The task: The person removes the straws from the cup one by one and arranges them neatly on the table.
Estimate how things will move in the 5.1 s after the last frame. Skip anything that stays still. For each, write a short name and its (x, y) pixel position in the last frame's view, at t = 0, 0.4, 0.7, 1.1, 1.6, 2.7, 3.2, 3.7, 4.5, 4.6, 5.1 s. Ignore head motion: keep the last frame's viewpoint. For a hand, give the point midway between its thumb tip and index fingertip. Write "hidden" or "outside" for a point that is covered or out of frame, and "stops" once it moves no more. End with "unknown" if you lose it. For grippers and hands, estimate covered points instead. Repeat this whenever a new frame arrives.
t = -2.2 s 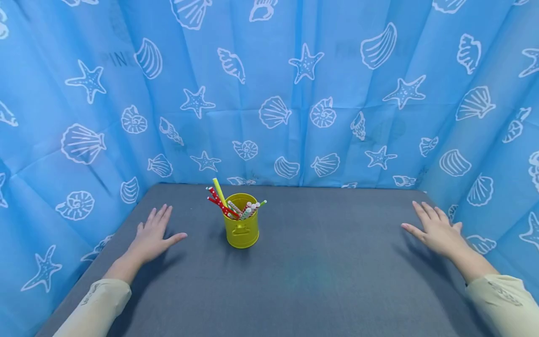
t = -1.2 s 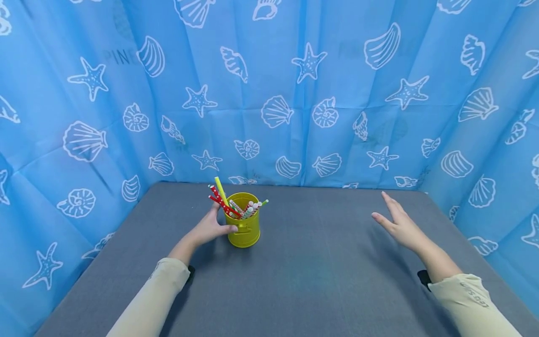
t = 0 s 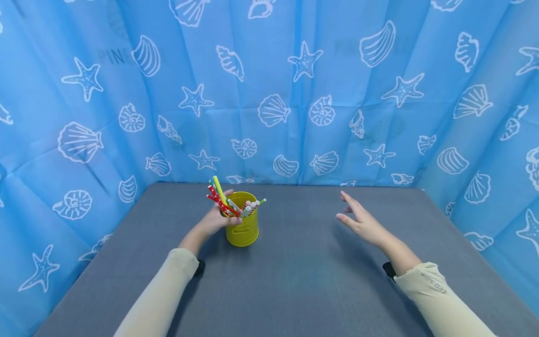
green straw: (261, 202) (261, 202) (261, 202) (261, 202) (261, 202) (271, 182) (289, 178) (288, 194) (287, 208) stops
right hand: (345, 203) (312, 203) (290, 200) (267, 200) (260, 204) (280, 172) (304, 152) (297, 172) (292, 189) (292, 189) (290, 192)

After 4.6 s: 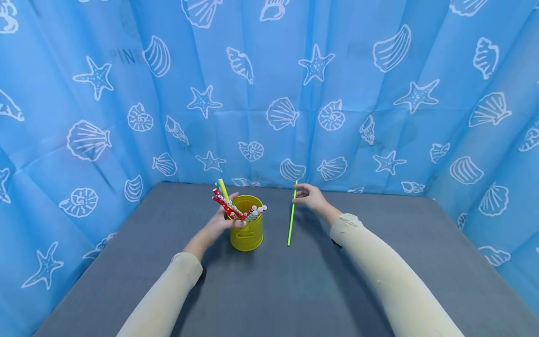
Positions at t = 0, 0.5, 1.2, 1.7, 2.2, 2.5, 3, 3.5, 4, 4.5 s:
right hand: (298, 194) (296, 196) (293, 200) (294, 208) (294, 205) (294, 204) (296, 204) (297, 198) (284, 196) (266, 193)

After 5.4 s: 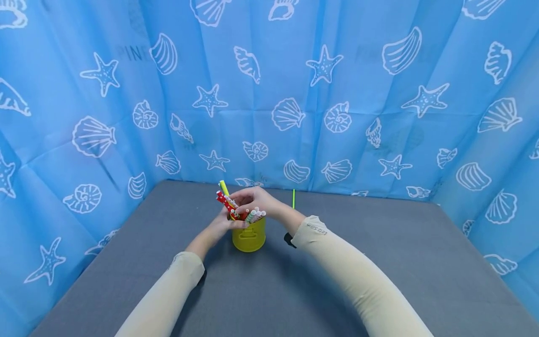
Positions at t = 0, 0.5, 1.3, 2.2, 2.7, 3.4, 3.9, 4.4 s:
white patterned straw: hidden (238, 198) (272, 184) (303, 181) (307, 195) (305, 208) stops
right hand: (237, 205) (241, 197) (273, 163) (305, 159) (309, 172) (311, 189) (311, 193) (306, 198)

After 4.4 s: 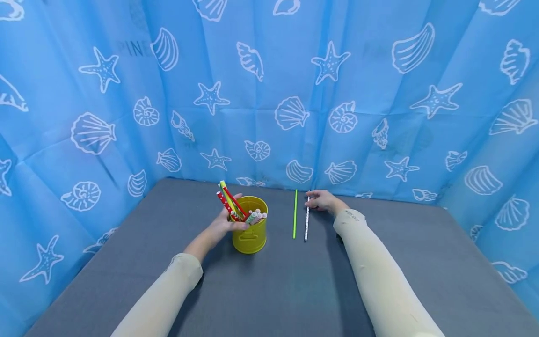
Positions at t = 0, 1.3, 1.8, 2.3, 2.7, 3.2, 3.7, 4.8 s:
white patterned straw: (307, 218) (315, 222) (317, 224) (310, 223) stops
right hand: (309, 200) (310, 211) (310, 209) (312, 206) (313, 192) (279, 187) (253, 196) (237, 205)

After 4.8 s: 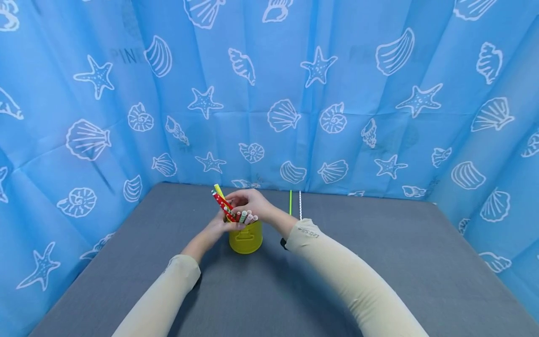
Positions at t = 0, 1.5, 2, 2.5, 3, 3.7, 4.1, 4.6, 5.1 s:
plain red straw: hidden (246, 188) (264, 177) (278, 174) (297, 188) (312, 204) (312, 211) (312, 217) (310, 218)
right hand: (233, 206) (249, 180) (268, 160) (288, 152) (305, 167) (318, 185) (317, 192) (317, 199) (313, 201)

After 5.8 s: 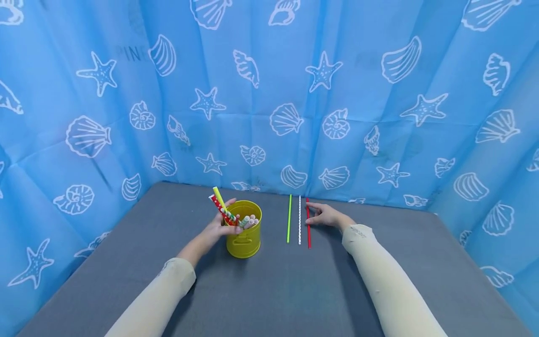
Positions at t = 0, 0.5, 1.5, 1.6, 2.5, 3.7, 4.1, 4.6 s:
right hand: (311, 212) (311, 218) (311, 217) (312, 217) (307, 195) (244, 211) (243, 218) (248, 219)

